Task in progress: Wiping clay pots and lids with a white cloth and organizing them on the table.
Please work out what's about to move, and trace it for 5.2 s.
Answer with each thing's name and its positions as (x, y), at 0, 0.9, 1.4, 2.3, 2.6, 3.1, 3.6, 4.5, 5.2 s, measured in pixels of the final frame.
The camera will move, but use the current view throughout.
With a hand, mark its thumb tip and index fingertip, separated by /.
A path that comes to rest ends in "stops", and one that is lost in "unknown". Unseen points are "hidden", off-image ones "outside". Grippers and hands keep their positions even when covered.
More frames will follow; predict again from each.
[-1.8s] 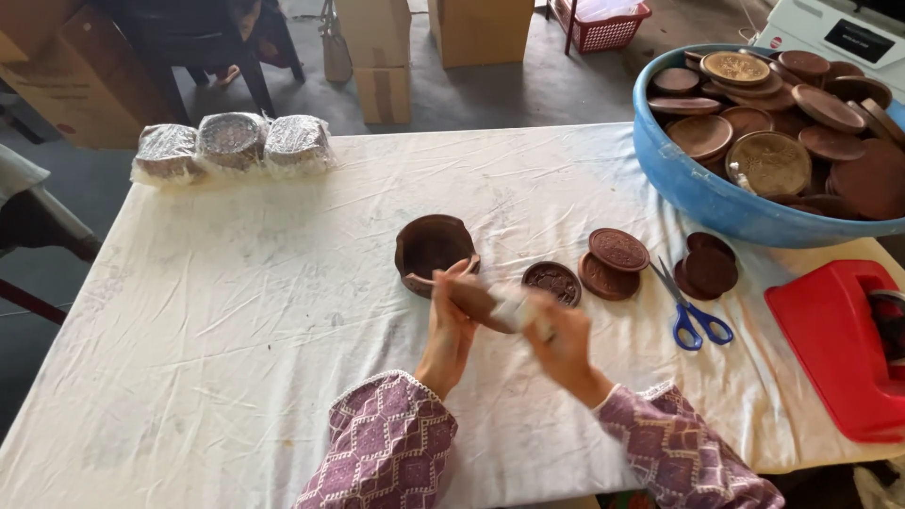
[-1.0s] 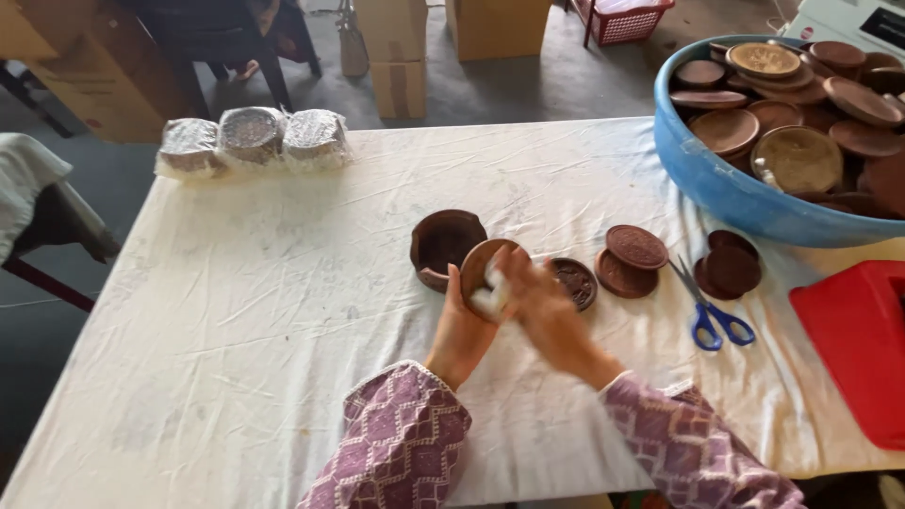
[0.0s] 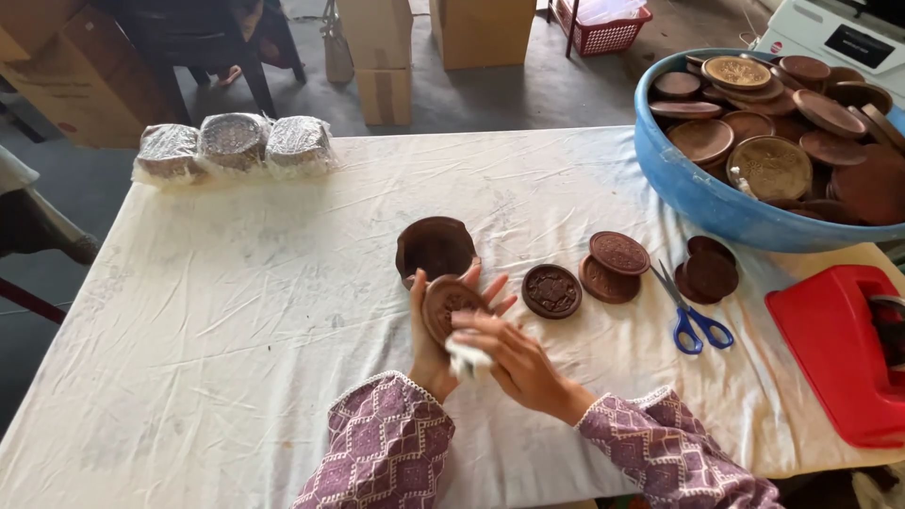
light brown carved round lid: (455, 312) (483, 330) (473, 307) (479, 324) (455, 314) (496, 281) (479, 270) (446, 256) (438, 251)
white wiping cloth: (468, 355) (491, 295) (449, 365) (484, 305) (457, 357) (480, 320) (572, 267) (567, 271) (554, 285)
left hand: (413, 277)/(480, 260) (465, 285)/(507, 277) (442, 277)/(477, 257) (454, 286)/(507, 283) (412, 282)/(463, 279) (448, 285)/(495, 280) (474, 280)/(476, 257) (473, 286)/(454, 258) (465, 289)/(446, 258)
right hand: (478, 352)/(457, 334) (496, 298)/(494, 247) (448, 373)/(438, 332) (473, 312)/(486, 283) (459, 368)/(454, 320) (490, 312)/(472, 281) (582, 253)/(576, 230) (572, 259)/(564, 247) (556, 280)/(545, 272)

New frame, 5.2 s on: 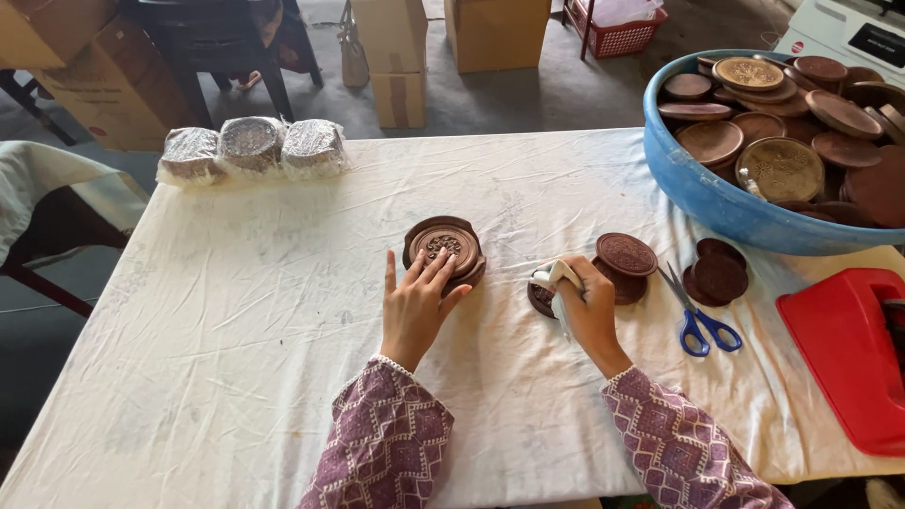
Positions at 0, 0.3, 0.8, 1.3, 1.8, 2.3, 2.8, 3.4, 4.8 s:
light brown carved round lid: (443, 249) (442, 250) (440, 253) (443, 245) (734, 124) (718, 140) stops
white wiping cloth: (559, 284) (559, 282) (543, 266) (504, 244) (797, 140) (620, 233) (554, 279) (491, 296) (443, 317)
dark brown carved round lid: (549, 291) (549, 291) (549, 291) (549, 291) (549, 291) (549, 291) (543, 274) (453, 295) (427, 286)
left hand: (470, 287)/(452, 257) (460, 284)/(453, 265) (455, 277)/(454, 264) (429, 261)/(406, 243) (444, 261)/(435, 243) (453, 271)/(453, 258) (478, 286)/(480, 279) (431, 269)/(459, 245) (395, 261)/(433, 231)
right hand: (561, 279)/(550, 271) (559, 277)/(549, 270) (522, 270)/(531, 267) (479, 241)/(488, 246) (775, 119)/(818, 126) (592, 242)/(588, 240) (545, 303)/(549, 267) (467, 337)/(460, 301) (458, 330)/(435, 329)

